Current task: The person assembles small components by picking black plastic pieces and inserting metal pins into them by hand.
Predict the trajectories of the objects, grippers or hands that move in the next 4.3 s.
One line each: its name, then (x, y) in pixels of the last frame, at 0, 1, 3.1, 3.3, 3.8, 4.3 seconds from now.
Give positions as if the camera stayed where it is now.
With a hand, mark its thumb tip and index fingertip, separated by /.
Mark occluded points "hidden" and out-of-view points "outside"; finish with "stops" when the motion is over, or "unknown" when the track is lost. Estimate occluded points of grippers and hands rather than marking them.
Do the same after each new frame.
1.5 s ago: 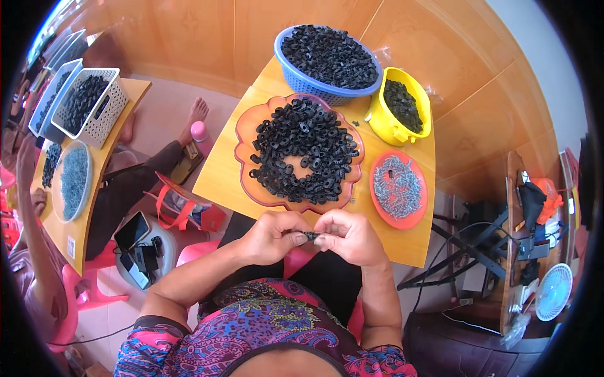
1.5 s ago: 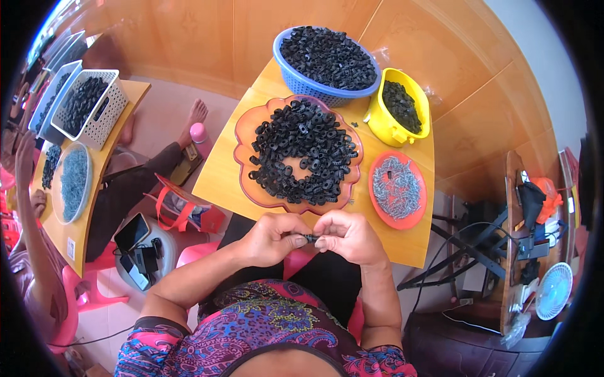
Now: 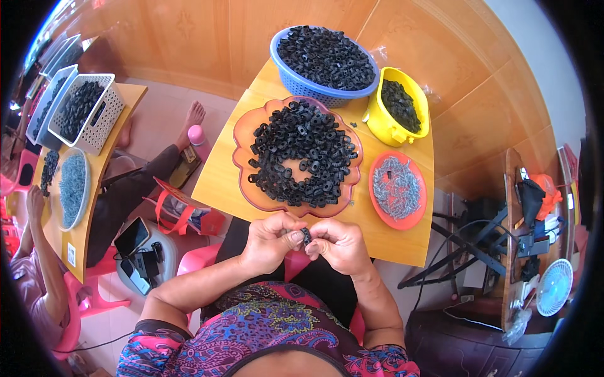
left hand: (301, 235)/(304, 230) (272, 314)/(274, 303) outside (187, 335)/(172, 305) (274, 205)/(273, 194) (262, 187)/(260, 182)
right hand: (308, 243)/(310, 240) (399, 178)/(393, 176) (360, 201)/(358, 193) (359, 210)/(357, 208) (376, 201)/(380, 192) (368, 155)/(369, 155)

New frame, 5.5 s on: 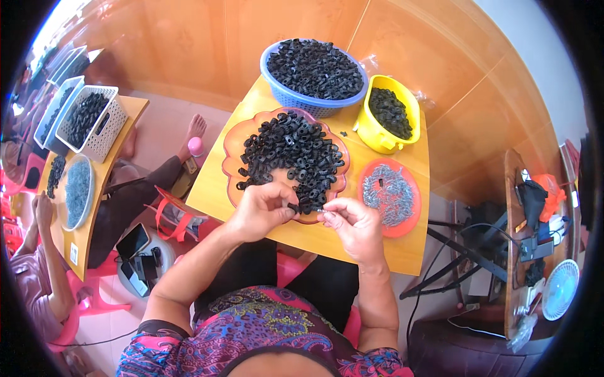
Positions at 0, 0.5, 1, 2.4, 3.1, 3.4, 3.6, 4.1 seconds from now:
black plastic piece: (293, 207) (295, 226) (293, 232) (290, 224) (299, 230) (300, 233) (300, 234) (300, 241)
black plastic piece: hidden hidden hidden hidden (328, 219) (313, 231) (309, 234) (305, 241)
small metal pin: (320, 211) (303, 225) hidden hidden hidden hidden hidden hidden
left hand: (296, 212)/(297, 204) (294, 232)/(299, 223) (295, 237)/(300, 230) (289, 232)/(293, 225) (297, 235)/(302, 229) (299, 237)/(303, 230) (299, 239)/(304, 233) (299, 245)/(303, 239)
right hand: (327, 216)/(326, 210) (309, 229)/(310, 223) (303, 233)/(304, 227) (295, 165)/(295, 162) (330, 220)/(326, 213) (318, 235)/(316, 226) (313, 236)/(313, 229) (309, 244)/(309, 241)

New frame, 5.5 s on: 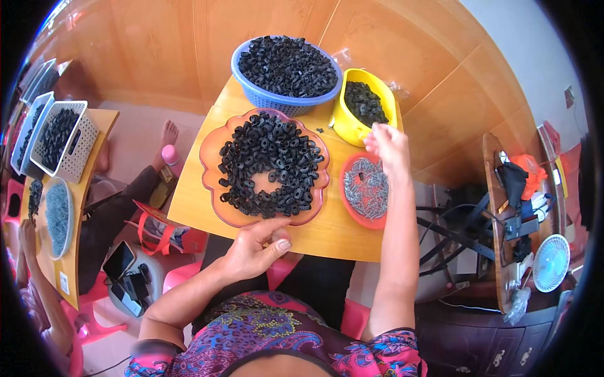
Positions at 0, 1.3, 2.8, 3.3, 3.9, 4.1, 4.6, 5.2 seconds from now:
black plastic piece: hidden hidden (281, 201) (279, 227) (278, 246) (275, 242) (271, 238) (273, 245)
black plastic piece: hidden hidden hidden hidden hidden hidden (288, 219) (279, 244)
left hand: (287, 244)/(288, 224) (263, 218)/(261, 203) (277, 208)/(284, 200) (278, 233)/(281, 223) (275, 252)/(279, 247) (272, 248)/(277, 243) (268, 243)/(275, 238) (271, 249)/(280, 241)
right hand: (372, 130)/(371, 134) (336, 182)/(336, 182) (299, 208)/(299, 202) (287, 236)/(288, 226) (273, 187)/(268, 182) (268, 191)/(263, 187) (292, 222)/(290, 218) (285, 245)/(283, 243)

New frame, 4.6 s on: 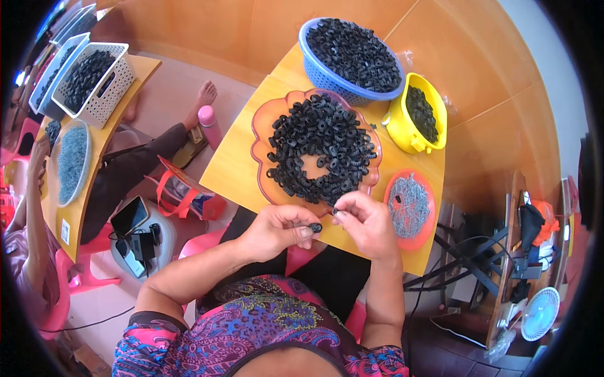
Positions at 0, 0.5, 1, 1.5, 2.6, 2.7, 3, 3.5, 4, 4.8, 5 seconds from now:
red plate of metal pins: (410, 209) (410, 209) (410, 209) (410, 209) (405, 208) (405, 209) (402, 215) (416, 245) (390, 218) (399, 202) (399, 202)
black plastic piece: (315, 227) (314, 234) (314, 242) (313, 234) hidden hidden hidden hidden hidden hidden hidden
black plastic piece: (335, 211) (321, 235) (320, 245) (318, 236) hidden hidden hidden hidden hidden hidden hidden
left hand: (311, 232)/(318, 228) (310, 238)/(321, 232) (307, 243)/(317, 235) (310, 239)/(320, 226) (313, 251)/(315, 235) (313, 251)/(316, 236) (312, 253)/(315, 240) (332, 266)/(340, 254) (338, 262)/(348, 249) (288, 211)/(299, 204) (287, 216)/(296, 210)
right hand: (339, 215)/(338, 210) (326, 237)/(325, 234) (323, 247)/(325, 241) (324, 237)/(322, 235) (427, 189)/(433, 183) (430, 191)/(436, 185) (432, 210)/(434, 204) (443, 247)/(442, 242) (422, 219)/(421, 214) (417, 193)/(421, 184) (386, 148)/(383, 138)

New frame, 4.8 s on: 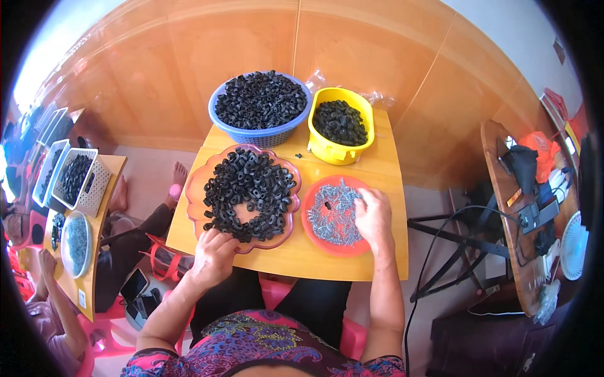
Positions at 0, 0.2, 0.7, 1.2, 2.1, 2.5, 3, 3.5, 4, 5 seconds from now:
black plastic piece: hidden hidden hidden hidden hidden (248, 233) (244, 252) (266, 283) (261, 276) (248, 260)
left hand: (232, 252)/(237, 244) (230, 256)/(235, 250) (232, 264)/(236, 252) (220, 220)/(218, 203) (242, 208)/(243, 201) (248, 245)/(247, 237) (243, 257)/(243, 250) (264, 288)/(264, 279) (260, 284)/(261, 276) (245, 262)/(252, 255)
right hand: (359, 201)/(361, 189) (310, 171)/(305, 164) (294, 154)/(286, 150) (293, 157)/(287, 152) (290, 215)/(289, 208) (253, 235)/(254, 229) (246, 256)/(242, 246) (257, 227)/(255, 218) (244, 222)/(244, 221) (258, 261)/(253, 255)

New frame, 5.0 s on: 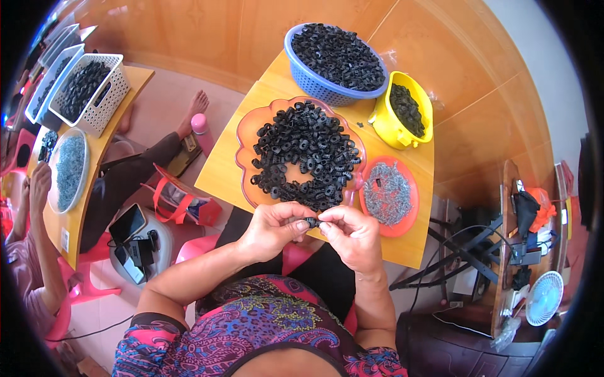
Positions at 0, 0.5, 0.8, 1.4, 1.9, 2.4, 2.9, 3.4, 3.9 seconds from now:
left hand: (307, 224)/(316, 218) (305, 229)/(313, 223) (308, 234)/(316, 229) (312, 234)/(318, 213) (315, 246)/(319, 228) (313, 245)/(317, 229) (288, 201)/(292, 190) (294, 169)/(286, 162) (315, 209)/(313, 202)
right hand: (325, 226)/(322, 219) (317, 230)/(317, 225) (320, 237)/(321, 222) (334, 218)/(331, 206) (389, 135)/(388, 131) (380, 139)/(380, 129) (369, 133)/(367, 132) (381, 170)/(380, 162) (335, 202)/(335, 195)

